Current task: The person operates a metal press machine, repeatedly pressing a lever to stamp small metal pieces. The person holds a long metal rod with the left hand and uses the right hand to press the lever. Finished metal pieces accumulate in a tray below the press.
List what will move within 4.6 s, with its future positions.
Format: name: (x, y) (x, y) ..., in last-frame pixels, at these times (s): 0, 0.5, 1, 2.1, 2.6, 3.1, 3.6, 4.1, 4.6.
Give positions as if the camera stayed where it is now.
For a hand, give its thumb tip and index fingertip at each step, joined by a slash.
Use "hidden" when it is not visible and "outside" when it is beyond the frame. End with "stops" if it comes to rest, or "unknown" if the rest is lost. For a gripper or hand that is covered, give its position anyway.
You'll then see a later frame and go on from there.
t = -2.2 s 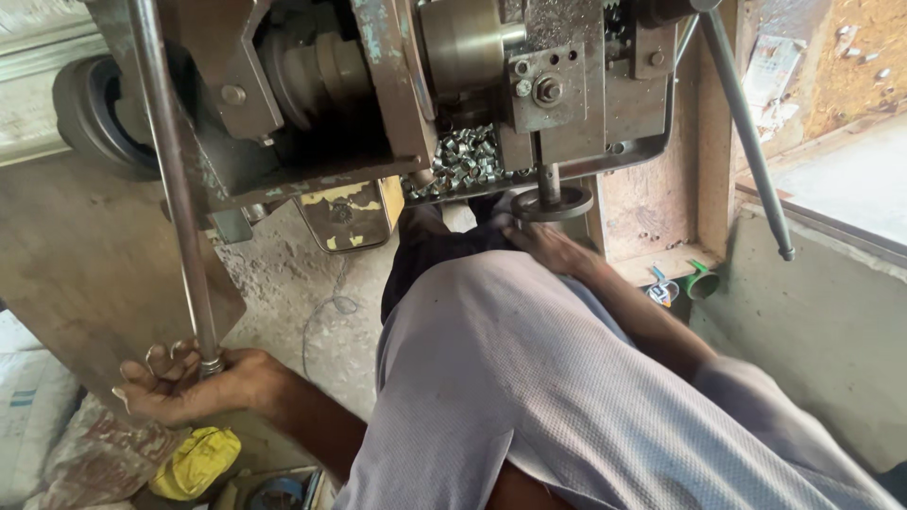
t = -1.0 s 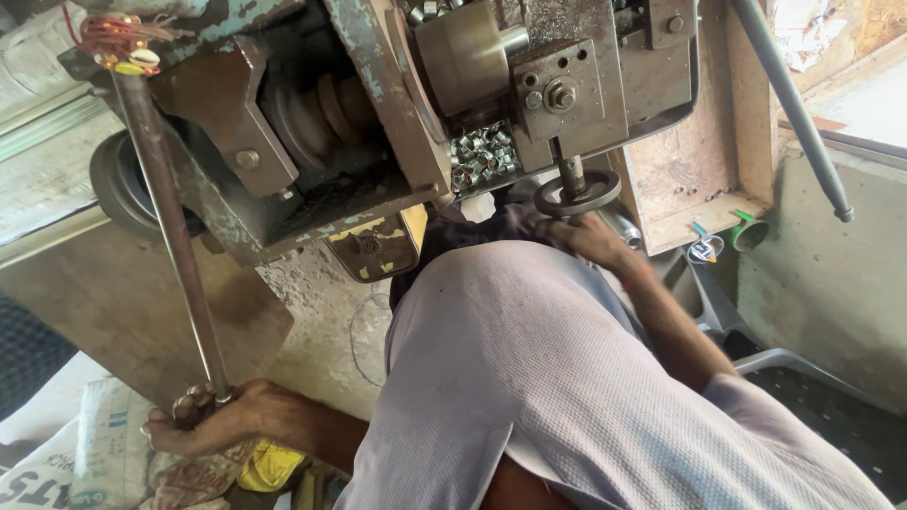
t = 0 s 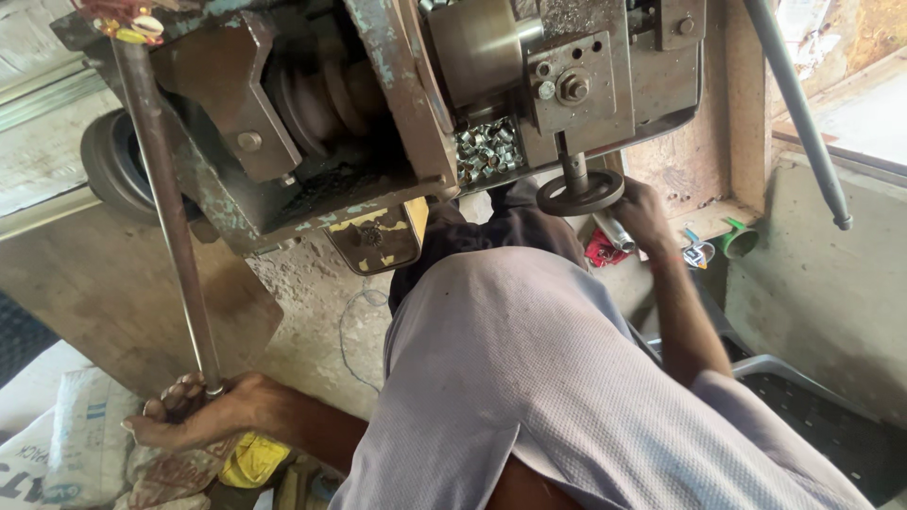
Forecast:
long steel lever rod: (170, 215) (174, 212) (175, 213) (191, 199) (187, 220) stops
left hand: (128, 426)/(154, 404) (130, 426)/(157, 405) (134, 426)/(159, 407) (132, 408)/(156, 386) (154, 431)/(174, 401) (125, 428)/(156, 408) (129, 431)/(157, 407) (130, 429)/(162, 406) (137, 430)/(160, 407)
right hand: (603, 200)/(594, 187) (584, 202)/(565, 224) (635, 191)/(588, 211) (566, 200)/(564, 195) (563, 205)/(559, 199) (578, 210)/(574, 202) (599, 193)/(578, 209) (647, 174)/(602, 201) (546, 202)/(549, 202)

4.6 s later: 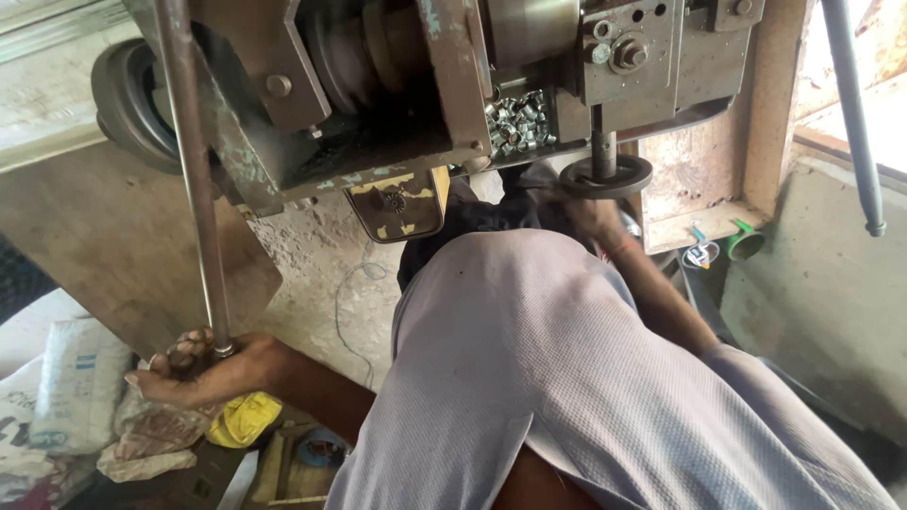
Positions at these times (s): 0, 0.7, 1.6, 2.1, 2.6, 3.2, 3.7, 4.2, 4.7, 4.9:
left hand: (137, 383)/(161, 361) (153, 384)/(178, 360) (127, 382)/(158, 361) (131, 384)/(157, 360) (132, 378)/(156, 356) (158, 382)/(186, 357) (131, 381)/(159, 361) stops
right hand: (570, 186)/(572, 187) (589, 185)/(581, 174) (670, 170)/(624, 174) (661, 173)/(622, 204) (620, 199)/(607, 191) (575, 190)/(577, 184) (595, 186)/(592, 182) (677, 166)/(625, 178) (613, 185)/(597, 201) (593, 186)/(589, 178)

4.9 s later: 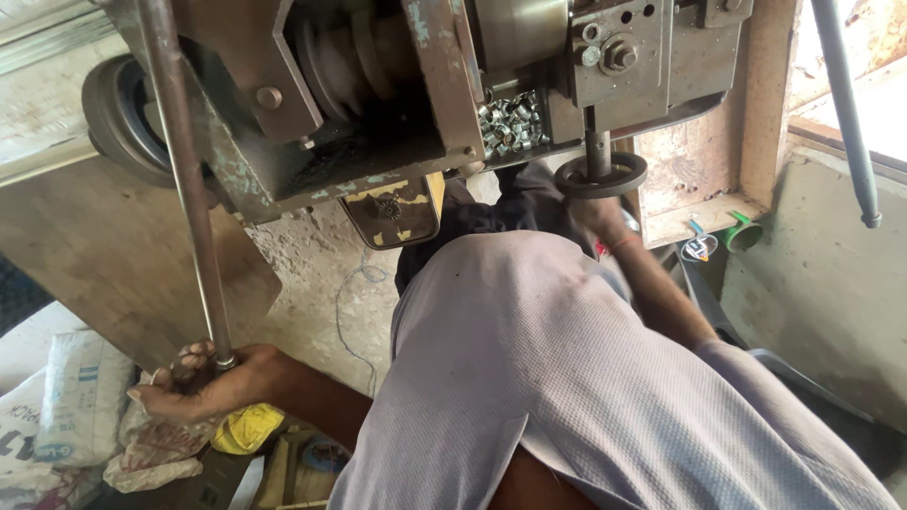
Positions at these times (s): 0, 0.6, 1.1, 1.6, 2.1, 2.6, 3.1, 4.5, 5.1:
long steel lever rod: (186, 174) (196, 175) (185, 176) (191, 177) (191, 176) (185, 176) (194, 177) (191, 177) (202, 183)
left hand: (141, 398)/(166, 375) (165, 401)/(193, 376) (138, 399)/(167, 376) (141, 400)/(168, 378) (143, 400)/(167, 374) (141, 404)/(168, 379) (149, 401)/(153, 383) (140, 400)/(168, 378) (172, 403)/(199, 377)
right hand: (588, 187)/(584, 178) (599, 184)/(597, 172) (610, 186)/(611, 175) (672, 166)/(625, 176) (594, 186)/(580, 205) (579, 211)/(574, 205) (567, 204)/(569, 199) (568, 204)/(568, 207) (591, 186)/(586, 176)

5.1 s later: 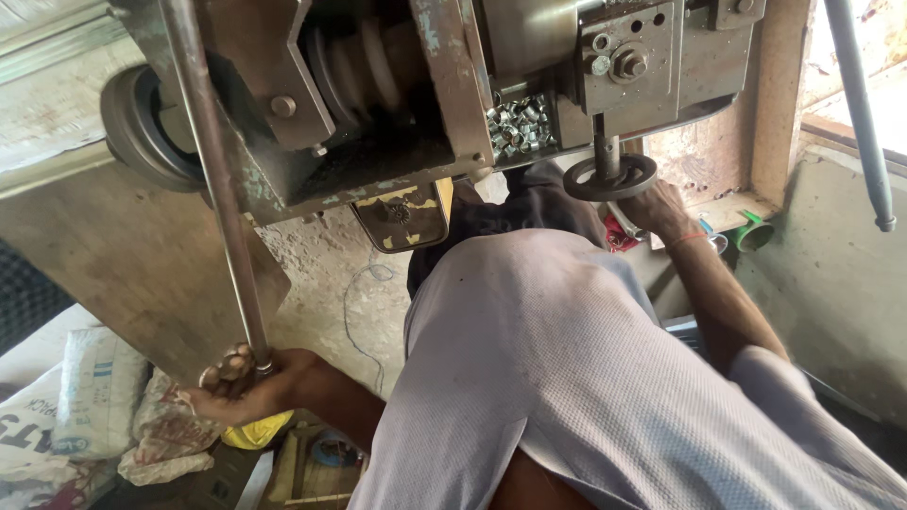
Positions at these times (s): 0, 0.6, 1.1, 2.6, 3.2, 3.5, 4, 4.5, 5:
left hand: (187, 401)/(213, 375) (146, 400)/(177, 379) (153, 401)/(178, 374) (172, 400)/(197, 381) (152, 403)/(179, 383) (152, 401)/(181, 382) (153, 405)/(180, 379) (149, 401)/(177, 382) (167, 401)/(198, 377)
right hand: (600, 185)/(595, 175) (591, 193)/(596, 185) (675, 164)/(629, 172) (558, 194)/(558, 192) (578, 196)/(585, 193) (657, 174)/(623, 176) (682, 166)/(634, 190) (617, 188)/(611, 181) (596, 185)/(592, 175)

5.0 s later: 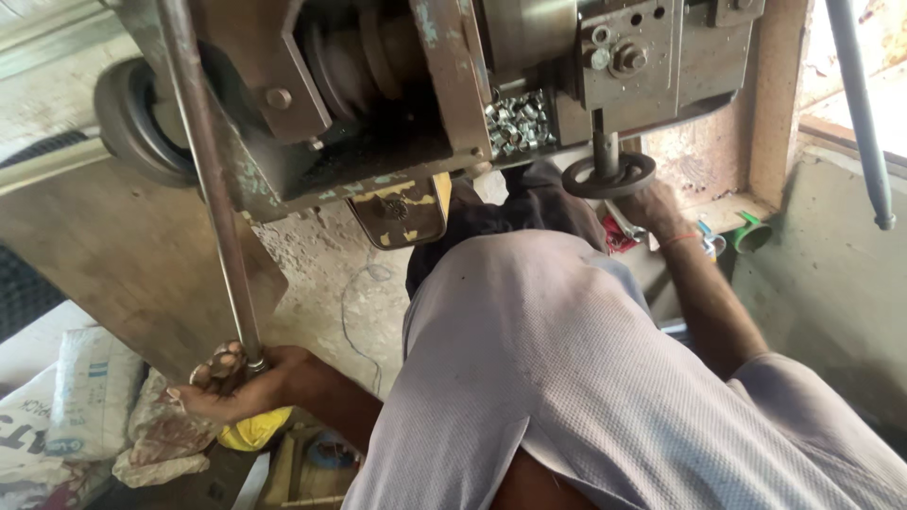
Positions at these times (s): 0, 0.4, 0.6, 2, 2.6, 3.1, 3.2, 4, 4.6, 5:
left hand: (169, 396)/(200, 373) (149, 394)/(178, 375) (150, 395)/(175, 374) (154, 394)/(176, 371) (149, 390)/(174, 369) (150, 394)/(175, 373) (151, 394)/(174, 372) (149, 390)/(171, 367) (170, 398)/(195, 372) (151, 394)/(173, 370)
right hand: (601, 184)/(596, 175) (618, 186)/(613, 172) (580, 196)/(583, 197) (600, 208)/(593, 205) (600, 197)/(595, 190) (646, 173)/(618, 182) (676, 167)/(636, 167) (589, 182)/(589, 179) (596, 185)/(590, 173) (614, 185)/(610, 175)

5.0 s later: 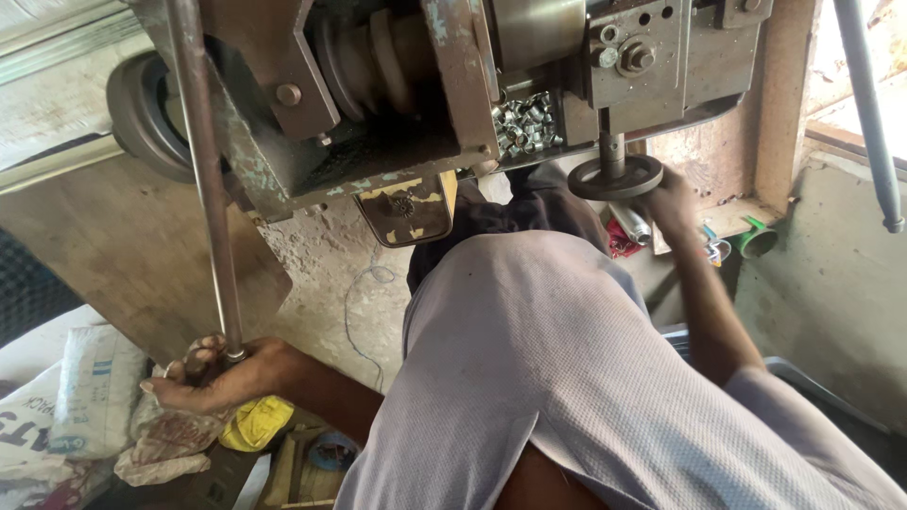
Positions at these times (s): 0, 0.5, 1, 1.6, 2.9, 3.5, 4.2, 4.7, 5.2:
right hand: (616, 188)/(612, 178) (685, 167)/(638, 171) (617, 186)/(601, 204) (589, 198)/(585, 189) (685, 162)/(636, 173) (616, 184)/(613, 185) (584, 205)/(586, 195) (617, 185)/(600, 198) (692, 163)/(640, 178)

